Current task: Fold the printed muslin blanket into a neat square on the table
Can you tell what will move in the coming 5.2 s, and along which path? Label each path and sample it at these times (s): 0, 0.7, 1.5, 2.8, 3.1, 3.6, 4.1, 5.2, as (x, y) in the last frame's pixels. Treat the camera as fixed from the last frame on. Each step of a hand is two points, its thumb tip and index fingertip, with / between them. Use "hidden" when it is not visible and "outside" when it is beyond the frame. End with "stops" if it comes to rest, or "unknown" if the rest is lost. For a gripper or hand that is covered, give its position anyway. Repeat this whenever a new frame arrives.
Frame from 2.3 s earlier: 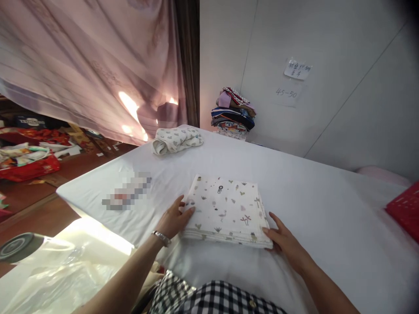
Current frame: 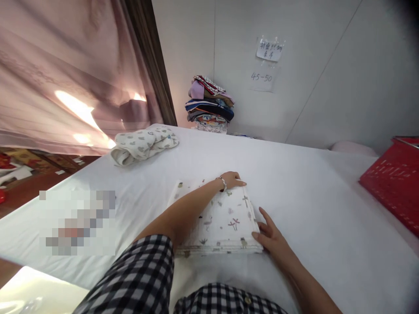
folded white printed muslin blanket: (217, 216) (212, 217) (210, 218) (213, 225) (214, 224) (213, 224) (210, 224) (209, 226)
left hand: (246, 184)/(239, 182) (185, 181)/(178, 178) (178, 215)/(167, 196) (164, 243)/(166, 226) (168, 251)/(168, 226) (165, 248)/(166, 220) (156, 247)/(161, 226) (145, 254)/(151, 246)
right hand: (256, 231)/(261, 209) (255, 231)/(260, 212) (246, 236)/(252, 215) (248, 238)/(256, 216) stops

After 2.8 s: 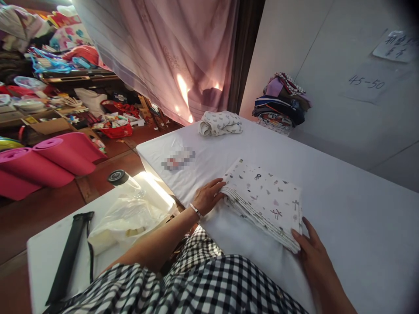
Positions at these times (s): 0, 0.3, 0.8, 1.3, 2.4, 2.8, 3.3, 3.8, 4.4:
folded white printed muslin blanket: (263, 201) (263, 202) (262, 201) (260, 200) (259, 200) (261, 199) (260, 200) (257, 197) (308, 161)
left hand: (223, 194)/(227, 183) (223, 200)/(228, 184) (221, 198)/(227, 179) (216, 193)/(222, 182) (211, 193)/(214, 191) (219, 196)/(224, 191) (218, 197)/(222, 194) (227, 177)/(223, 173) (275, 135)/(276, 142)
right hand: (294, 227)/(303, 219) (294, 228)/(303, 219) (294, 227)/(303, 218) (292, 226)/(304, 217) (294, 227)/(304, 219) (292, 227)/(303, 219) (293, 226)/(303, 218) (294, 225)/(301, 216) (364, 186)/(379, 176)

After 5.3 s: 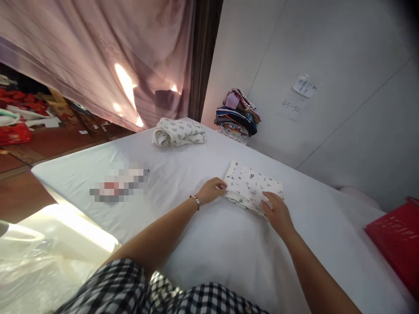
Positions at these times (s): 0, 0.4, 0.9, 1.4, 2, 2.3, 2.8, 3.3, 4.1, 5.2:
right hand: (264, 202)/(262, 194) (240, 197)/(237, 193) (237, 199)/(234, 192) (236, 197)/(233, 189) (231, 194)/(228, 190) (231, 200)/(227, 195) (228, 199)/(227, 195) (235, 200)/(226, 195) (236, 201)/(230, 190) (233, 202)/(231, 189)

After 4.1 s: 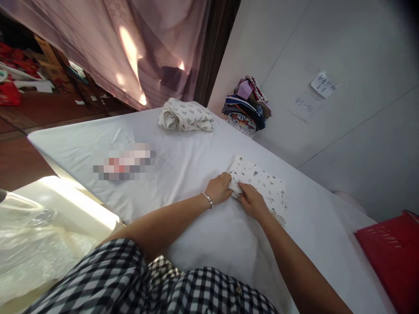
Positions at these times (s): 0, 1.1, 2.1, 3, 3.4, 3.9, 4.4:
right hand: (242, 195)/(237, 183) (239, 195)/(238, 182) (243, 192)/(241, 181) (242, 195)/(237, 191) (236, 203)/(234, 195) (231, 207)/(235, 190) (248, 214)/(251, 199)

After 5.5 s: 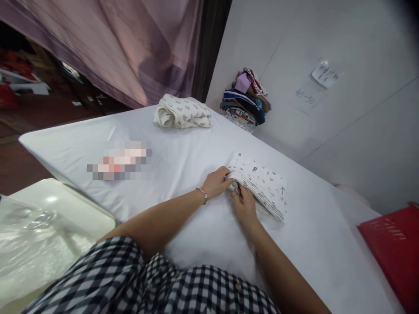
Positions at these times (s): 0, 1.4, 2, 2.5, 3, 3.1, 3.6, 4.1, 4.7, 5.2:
left hand: (233, 180)/(231, 177) (230, 183)/(231, 179) (226, 181)/(229, 177) (223, 180)/(227, 176) (227, 182)/(224, 174) stops
right hand: (235, 193)/(235, 182) (220, 197)/(224, 186) (221, 197)/(228, 184) (265, 221)/(271, 217) (276, 225)/(280, 215) (284, 226)/(292, 214) (274, 218)/(275, 206) (283, 212)/(280, 221) (281, 210)/(287, 223) (286, 210)/(293, 219)

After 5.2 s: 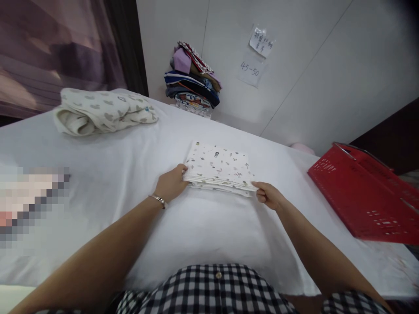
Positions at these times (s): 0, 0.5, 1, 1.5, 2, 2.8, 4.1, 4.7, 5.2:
right hand: (251, 184)/(259, 190) (249, 189)/(253, 195) (249, 190)/(254, 193) (249, 188)/(253, 196) (252, 175)/(259, 181) (247, 187)/(253, 191) (253, 182)/(255, 190) (244, 185)/(254, 190) (252, 176)/(257, 179)

